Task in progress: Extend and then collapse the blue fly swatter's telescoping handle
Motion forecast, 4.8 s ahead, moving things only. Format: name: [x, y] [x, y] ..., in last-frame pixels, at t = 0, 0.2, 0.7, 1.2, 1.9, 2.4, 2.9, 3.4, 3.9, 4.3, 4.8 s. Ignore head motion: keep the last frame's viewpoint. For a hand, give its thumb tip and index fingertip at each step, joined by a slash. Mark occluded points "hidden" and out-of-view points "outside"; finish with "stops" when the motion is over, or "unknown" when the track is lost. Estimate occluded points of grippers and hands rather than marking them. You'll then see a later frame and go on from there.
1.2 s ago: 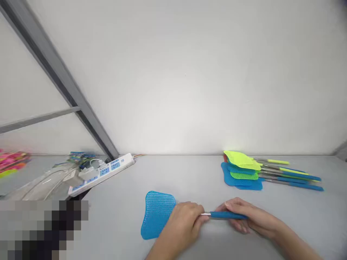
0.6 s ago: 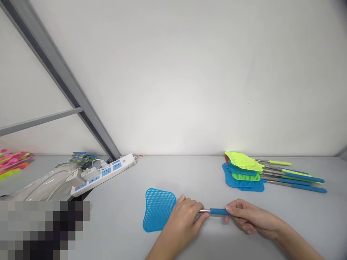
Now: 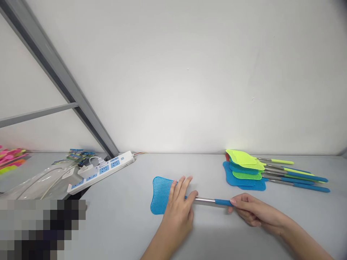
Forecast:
blue telescoping fly swatter: [198, 199] [200, 195] [199, 200] [201, 200] [212, 201] [211, 200] [209, 200] [210, 199] [210, 192] [217, 195] [219, 194]
left hand: [186, 205]/[198, 196] [181, 201]/[192, 181] [179, 206]/[193, 194] [183, 206]/[197, 197] [183, 189]/[186, 191] [185, 191]/[187, 192] [184, 191]/[185, 191] [182, 189]/[184, 189] [180, 184]/[184, 185] [185, 186]/[189, 188] [187, 188]/[190, 190]
right hand: [232, 199]/[230, 213] [234, 195]/[233, 210] [232, 201]/[229, 213] [232, 201]/[229, 213] [246, 201]/[244, 211] [242, 201]/[242, 211] [240, 200]/[240, 210] [240, 198]/[239, 208] [251, 182]/[238, 182] [241, 185]/[228, 186] [242, 185]/[230, 183]

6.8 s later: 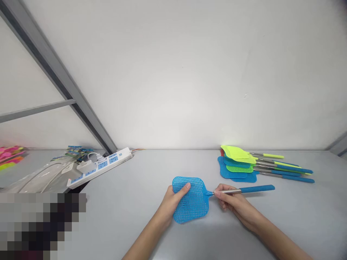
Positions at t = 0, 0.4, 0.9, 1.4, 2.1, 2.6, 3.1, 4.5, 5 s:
blue telescoping fly swatter: [222, 192] [222, 192] [218, 202] [217, 205] [220, 206] [221, 206] [220, 199] [217, 204] [215, 200]
left hand: [189, 184]/[194, 188] [192, 188]/[188, 170] [207, 209]/[210, 209] [206, 213]/[209, 216] [206, 211]/[210, 218] [206, 212]/[211, 218] [201, 205]/[202, 212] [197, 207]/[204, 216] [193, 202]/[199, 212]
right hand: [217, 192]/[220, 199] [216, 191]/[222, 198] [211, 201]/[215, 211] [210, 206]/[216, 212] [210, 206]/[219, 211] [212, 207]/[220, 211] [218, 196]/[227, 202] [211, 201]/[219, 204] [214, 196]/[222, 202]

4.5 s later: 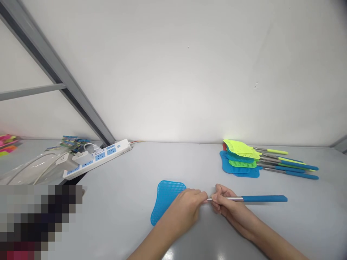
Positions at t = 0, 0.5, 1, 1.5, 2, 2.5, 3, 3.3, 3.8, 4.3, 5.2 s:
blue telescoping fly swatter: [219, 199] [217, 195] [216, 193] [215, 191] [214, 189] [214, 188] [209, 184] [203, 188] [199, 191] [198, 193] [199, 199]
left hand: [198, 202]/[205, 210] [195, 197]/[200, 207] [193, 194]/[198, 204] [191, 191]/[192, 202] [185, 189]/[187, 200] [186, 189]/[188, 200] [186, 184]/[190, 189] [198, 191]/[201, 191] [202, 195]/[206, 193] [204, 196]/[204, 198] [209, 200]/[202, 205]
right hand: [213, 196]/[222, 200] [216, 191]/[225, 197] [218, 189]/[227, 194] [222, 187]/[231, 192] [223, 185]/[232, 191] [224, 184]/[234, 189] [226, 179]/[224, 181] [222, 183]/[218, 185] [218, 186]/[214, 190] [215, 190]/[215, 198] [216, 195]/[223, 200]

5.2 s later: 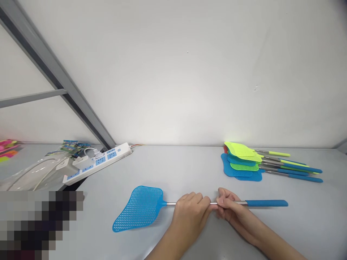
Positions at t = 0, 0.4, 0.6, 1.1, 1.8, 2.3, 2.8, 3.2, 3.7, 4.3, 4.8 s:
blue telescoping fly swatter: [201, 204] [202, 202] [203, 201] [204, 200] [205, 198] [206, 197] [207, 197] [207, 194] [209, 193] stops
left hand: [212, 205]/[205, 211] [211, 204]/[204, 209] [211, 204]/[204, 209] [212, 204]/[203, 209] [209, 201]/[200, 206] [207, 201]/[199, 205] [204, 199]/[196, 202] [201, 198]/[193, 200] [199, 195]/[191, 198] [193, 193]/[187, 197] [192, 193]/[185, 193]
right hand: [219, 200]/[226, 205] [220, 198]/[229, 203] [221, 199]/[230, 202] [221, 198]/[230, 202] [222, 195]/[230, 200] [224, 196]/[234, 199] [225, 194]/[235, 198] [227, 192]/[238, 198] [228, 191]/[239, 196] [231, 188]/[241, 194] [233, 189]/[243, 194]

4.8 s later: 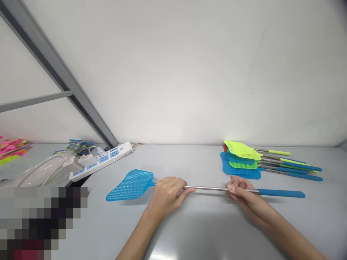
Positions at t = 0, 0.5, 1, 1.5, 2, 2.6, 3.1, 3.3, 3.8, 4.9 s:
blue telescoping fly swatter: [206, 188] [204, 187] [203, 186] [201, 184] [200, 183] [209, 182] [195, 189] [197, 192] [189, 192] [191, 187]
left hand: [191, 189]/[184, 190] [187, 188]/[181, 189] [184, 187]/[178, 189] [179, 184]/[173, 187] [176, 182]/[170, 187] [182, 186]/[176, 186] [195, 193]/[194, 193] [194, 194]/[191, 197] [189, 192]/[182, 197] [186, 189]/[183, 190]
right hand: [230, 186]/[239, 191] [230, 186]/[240, 190] [231, 185]/[241, 188] [234, 182]/[245, 188] [235, 182]/[246, 186] [238, 177]/[247, 183] [226, 182]/[232, 196] [225, 183]/[235, 200] [223, 188]/[237, 204] [228, 182]/[238, 202]

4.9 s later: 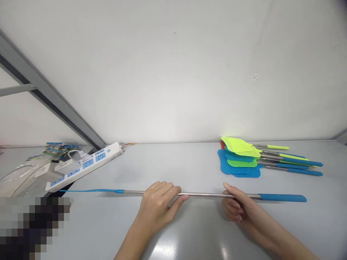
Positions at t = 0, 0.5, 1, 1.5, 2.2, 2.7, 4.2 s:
blue telescoping fly swatter: [187, 194] [192, 201] [196, 199] [193, 196] [190, 200] [192, 199] [196, 201]
left hand: [181, 196]/[178, 198] [199, 202]/[195, 205] [195, 198]/[192, 203] [192, 195]/[191, 200] [195, 197]/[192, 204] [194, 197]/[193, 204] [196, 198]/[195, 205]
right hand: [228, 187]/[240, 209] [194, 256]/[184, 256] [179, 248]/[175, 237] [181, 247]/[180, 238] [184, 243]/[183, 226] [188, 225]/[188, 232] [184, 243]/[187, 230]

